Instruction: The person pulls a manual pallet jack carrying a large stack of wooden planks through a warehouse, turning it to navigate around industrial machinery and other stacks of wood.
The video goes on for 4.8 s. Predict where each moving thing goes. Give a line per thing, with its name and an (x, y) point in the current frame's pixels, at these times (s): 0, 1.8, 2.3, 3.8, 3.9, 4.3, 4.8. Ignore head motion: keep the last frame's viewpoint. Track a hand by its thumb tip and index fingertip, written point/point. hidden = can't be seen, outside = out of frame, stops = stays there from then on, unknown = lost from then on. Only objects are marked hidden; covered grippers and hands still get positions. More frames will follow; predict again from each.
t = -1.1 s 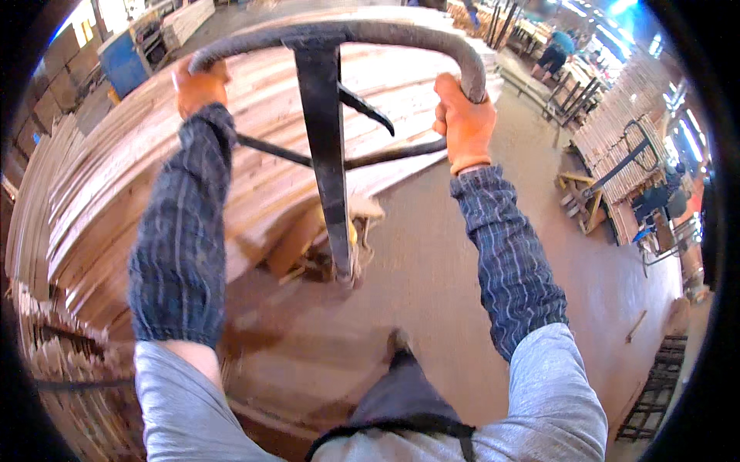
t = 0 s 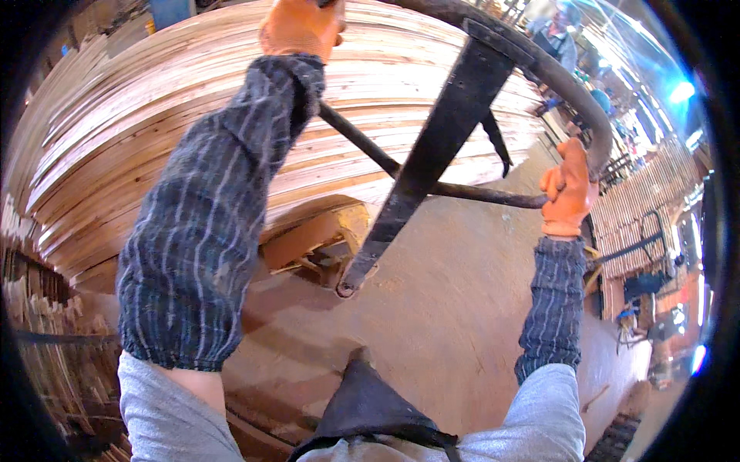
yellow pallet jack with black handle: (393, 217) (381, 262) (405, 235) (408, 185) (412, 184) (418, 156) (409, 140)
large stack of pale wooden planks: (303, 144) (314, 215) (325, 178) (335, 140) (338, 141) (348, 121) (341, 107)
right hand: (572, 145)/(563, 151) (588, 155)/(577, 166) (573, 150)/(563, 153) (527, 91)/(525, 99) (527, 91)/(524, 99) (506, 78)/(505, 88) (478, 61)/(477, 69)

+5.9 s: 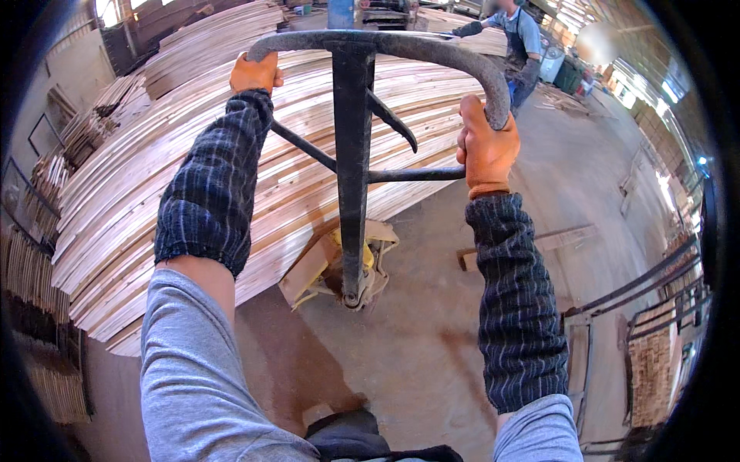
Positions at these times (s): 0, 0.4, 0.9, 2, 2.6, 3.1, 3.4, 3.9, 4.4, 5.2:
yellow pallet jack with black handle: (353, 231) (357, 211) (369, 204) (369, 190) (374, 173) (371, 169) (369, 167) (365, 157) (362, 155) (351, 154)
large stack of pale wooden planks: (283, 173) (275, 162) (298, 158) (319, 145) (322, 140) (323, 136) (313, 137) (300, 115) (300, 113) (292, 112)
left hand: (271, 51)/(264, 60) (260, 55)/(251, 68) (249, 53)/(238, 67) (224, 50)/(213, 69) (226, 55)/(209, 68) (229, 58)/(214, 72) (252, 47)/(229, 64) (262, 53)/(240, 66) (261, 49)/(242, 61) (269, 63)/(252, 74)
right hand: (463, 94)/(470, 108) (449, 80)/(453, 92) (439, 56)/(438, 67) (394, 29)/(394, 35) (379, 21)/(379, 22) (359, 28)/(358, 29) (352, 28)/(349, 29) (352, 33)/(352, 38) (357, 32)/(358, 37) (371, 42)/(371, 46)

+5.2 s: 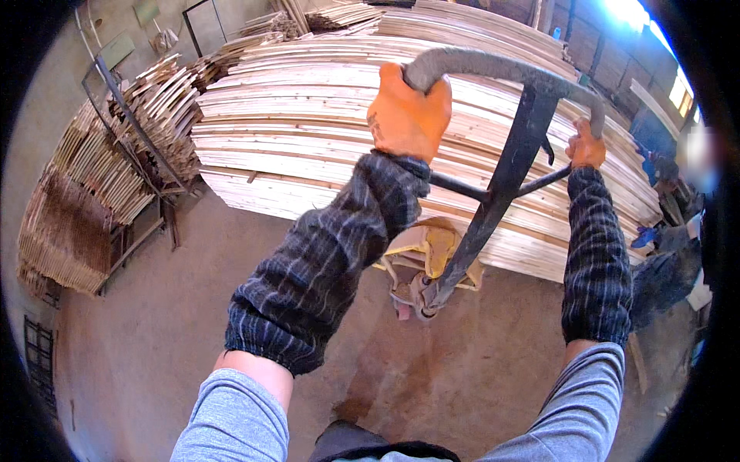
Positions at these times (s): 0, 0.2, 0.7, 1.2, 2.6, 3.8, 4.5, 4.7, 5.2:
yellow pallet jack with black handle: (472, 245) (471, 239) (479, 232) (486, 234) (377, 414) (356, 428) (359, 414) (356, 424) (349, 422)
large stack of pale wooden planks: (445, 148) (447, 146) (474, 142) (520, 161) (379, 281) (372, 385) (388, 317) (374, 364) (345, 391)
left hand: (439, 80)/(412, 79) (424, 85)/(401, 81) (412, 78)/(390, 74) (402, 73)/(382, 73) outside/(296, 449) (302, 439)/(305, 426) (296, 451)/(289, 438) (299, 439)/(295, 428) (300, 427)/(301, 417)
right hand: (582, 119)/(579, 123) (574, 121)/(572, 126) (566, 122)/(564, 129) (563, 124)/(561, 133) outside outside outside outside/(385, 461) outside/(366, 458)

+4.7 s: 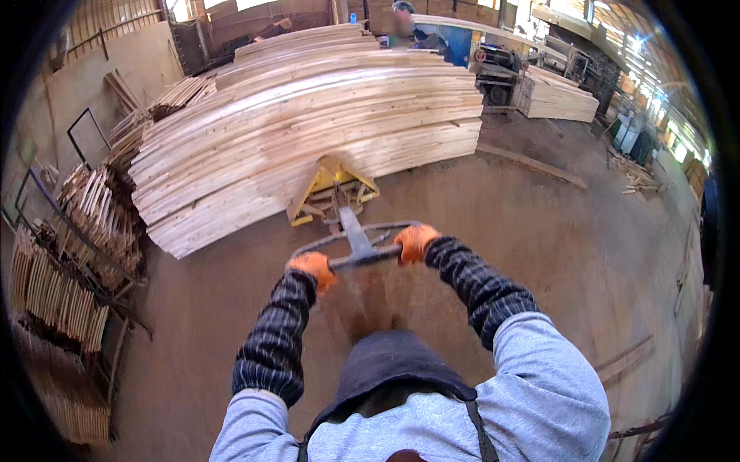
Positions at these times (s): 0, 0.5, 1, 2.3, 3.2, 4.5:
yellow pallet jack with black handle: (345, 210) (344, 214) (345, 223) (351, 227) (361, 240) (380, 208)
large stack of pale wooden planks: (312, 125) (316, 167) (294, 128) (219, 154) (248, 152) (265, 120)
left hand: (329, 278)/(321, 279) (331, 309)/(325, 305) (318, 314)/(315, 312) (266, 312)/(272, 307) (259, 321)/(258, 321) (321, 131)/(315, 120)
right hand: (403, 262)/(400, 253) (399, 298)/(397, 289) (394, 301)/(394, 292) (346, 323)/(355, 311) (331, 349)/(337, 338) (430, 141)/(428, 105)

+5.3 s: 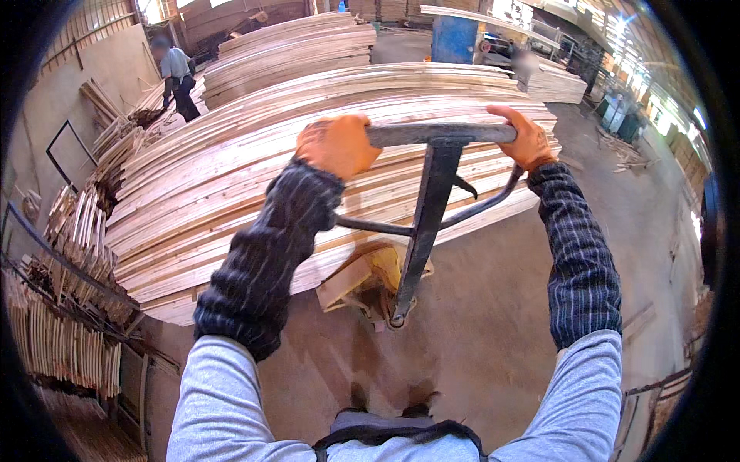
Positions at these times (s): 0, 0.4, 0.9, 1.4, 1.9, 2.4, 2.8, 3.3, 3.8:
yellow pallet jack with black handle: (419, 252) (376, 262) (369, 289) stops
large stack of pale wooden planks: (341, 185) (382, 164) (393, 161) stops
left hand: (373, 144)/(361, 134) (314, 147)/(310, 128) (215, 237)/(193, 238) (499, 226)/(488, 210) (555, 144)/(543, 129) (558, 108)/(552, 97) (549, 103)/(543, 95) (523, 80)/(518, 73) (487, 65)/(483, 61)
right hand: (499, 136)/(492, 106) (454, 127)/(456, 87) (513, 202)/(518, 159) (607, 271)/(609, 278) (597, 180)/(596, 181) (605, 208)/(603, 207) (581, 144)/(583, 144) (536, 109)/(534, 112) (505, 92)/(504, 95)

